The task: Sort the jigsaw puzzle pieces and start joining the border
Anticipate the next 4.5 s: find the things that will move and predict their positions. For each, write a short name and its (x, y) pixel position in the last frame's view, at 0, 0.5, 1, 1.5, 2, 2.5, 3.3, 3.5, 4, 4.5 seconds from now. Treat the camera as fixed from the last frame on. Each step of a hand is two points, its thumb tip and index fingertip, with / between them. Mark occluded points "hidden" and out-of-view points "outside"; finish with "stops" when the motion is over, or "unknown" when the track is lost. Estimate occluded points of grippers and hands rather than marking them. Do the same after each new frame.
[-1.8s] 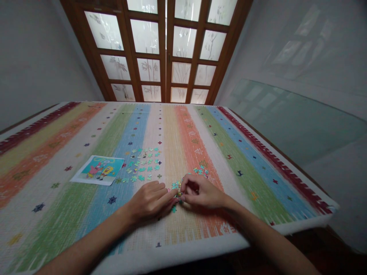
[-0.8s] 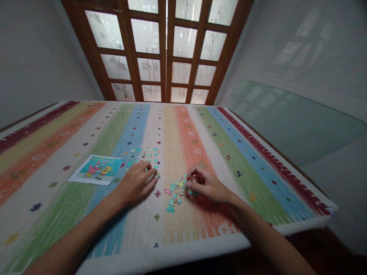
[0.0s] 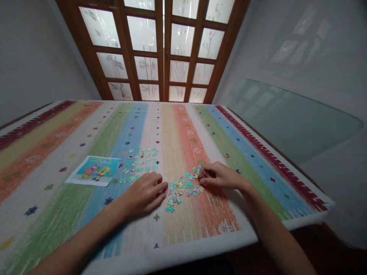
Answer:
left hand: (166, 192)/(166, 192) (170, 202)/(171, 199) (171, 208)/(175, 200) (171, 206)/(169, 201) (171, 210)/(171, 209) (173, 213)/(179, 203) (170, 205)/(175, 195) (165, 199)/(169, 190) (167, 205)/(162, 201) (170, 200)/(160, 201)
right hand: (199, 181)/(201, 181) (195, 186)/(199, 188) (195, 187)/(199, 188) (205, 177)/(208, 178) (207, 175)/(206, 170) (205, 187)/(208, 187) (204, 193)/(210, 190) (208, 193)/(211, 191) (201, 184)/(209, 183) (208, 176)/(211, 178)

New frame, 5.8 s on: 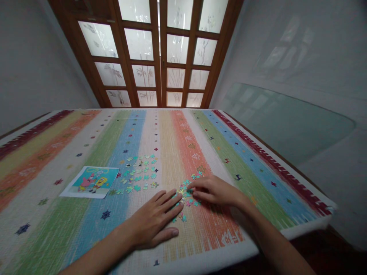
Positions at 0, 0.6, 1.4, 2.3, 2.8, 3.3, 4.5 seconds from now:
turquoise jigsaw piece: hidden hidden (169, 221) (112, 204) (107, 207) (87, 214) (87, 214)
pile of loose jigsaw pieces: (188, 192) (188, 192) (188, 192) (188, 192) (188, 192) (187, 196) (183, 200)
left hand: (178, 236)/(186, 208) (179, 231)/(184, 213) (173, 214)/(173, 221) (113, 202)/(111, 206) (113, 200)/(110, 202) (169, 212)/(164, 212) (149, 190)/(158, 183)
right hand: (195, 194)/(189, 194) (190, 197)/(190, 200) (177, 221)/(180, 216) (184, 200)/(186, 205) (199, 174)/(201, 178) (204, 184)/(196, 170) (182, 213)/(167, 206)

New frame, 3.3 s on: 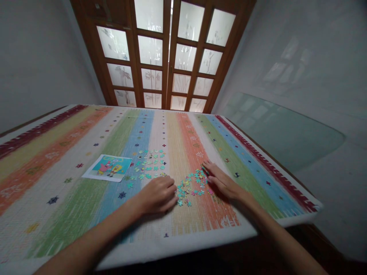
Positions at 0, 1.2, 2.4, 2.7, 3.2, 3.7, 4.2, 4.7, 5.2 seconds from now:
pile of loose jigsaw pieces: (192, 186) (189, 188) (199, 165) (203, 158) (209, 157) (207, 157) stops
left hand: (177, 196)/(172, 197) (162, 174)/(170, 169) (164, 173)/(166, 171) (165, 173)/(166, 172) (165, 175)/(168, 171) (166, 176)/(170, 171) (166, 177)/(170, 173) (167, 179)/(171, 179) (130, 150)/(132, 154)
right hand: (207, 177)/(200, 166) (187, 199)/(174, 193) (188, 173)/(185, 163) (195, 161)/(193, 152) (186, 163)/(185, 151) (197, 160)/(196, 151) (198, 159)/(197, 150) (197, 189)/(191, 175) (198, 160)/(196, 151)

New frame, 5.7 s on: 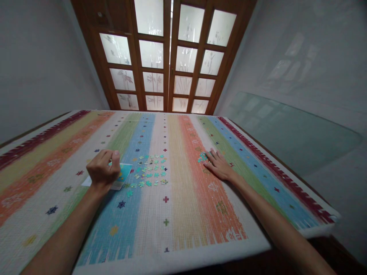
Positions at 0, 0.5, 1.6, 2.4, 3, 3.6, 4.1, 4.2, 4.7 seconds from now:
pale turquoise jigsaw edge piece: hidden hidden hidden hidden hidden hidden hidden (144, 162) (156, 166)
left hand: (115, 152)/(118, 158) (129, 157)/(128, 165) (141, 165)/(143, 163) (147, 173)/(147, 169) (144, 167)/(146, 167) (146, 162)/(146, 162) (146, 163)/(144, 163) (146, 162)/(144, 163) (155, 165)/(155, 167)
right hand: (203, 163)/(204, 152) (203, 163)/(204, 153) (202, 164)/(199, 159) (199, 176)/(195, 179) (198, 178)/(194, 181) (199, 176)/(195, 179) (199, 176)/(194, 179) (199, 176)/(195, 179) (192, 181)/(188, 178)

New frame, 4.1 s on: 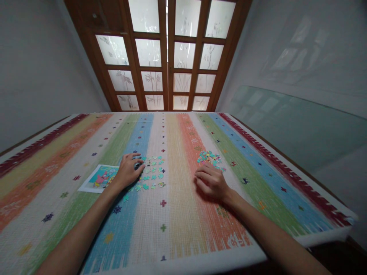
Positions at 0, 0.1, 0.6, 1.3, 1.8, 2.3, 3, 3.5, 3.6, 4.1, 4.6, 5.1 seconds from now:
pale turquoise jigsaw edge piece: hidden (142, 164) (153, 168) (177, 194) (178, 197) (181, 193) (184, 195) stops
left hand: (144, 165)/(143, 165) (144, 165)/(142, 165) (152, 167)/(152, 169) (178, 192)/(175, 191) (179, 194)/(175, 186) (158, 174)/(158, 171) (132, 161)/(131, 161) (132, 162)/(132, 163) (131, 162)/(131, 163) (132, 165)/(132, 166) (136, 167)/(138, 164) (136, 166)/(135, 166)
right hand: (198, 177)/(193, 181) (198, 177)/(194, 181) (190, 183)/(186, 180) (179, 199)/(179, 194) (179, 200)/(180, 197) (182, 197)/(185, 196) (186, 198)/(188, 197) stops

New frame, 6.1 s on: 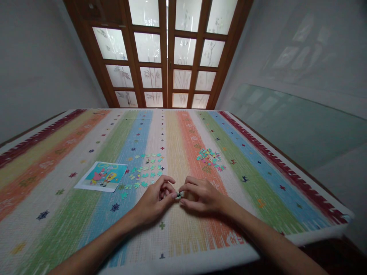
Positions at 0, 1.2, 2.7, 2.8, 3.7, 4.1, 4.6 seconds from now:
left hand: (177, 194)/(175, 186) (173, 203)/(185, 199) (175, 203)/(185, 199) (175, 203)/(185, 199) (151, 169)/(151, 165) stops
right hand: (182, 202)/(179, 196) (189, 197)/(188, 195) (188, 196)/(188, 196) (188, 196)/(188, 196) (187, 196)/(189, 197) (187, 197)/(189, 198) (199, 175)/(195, 177)

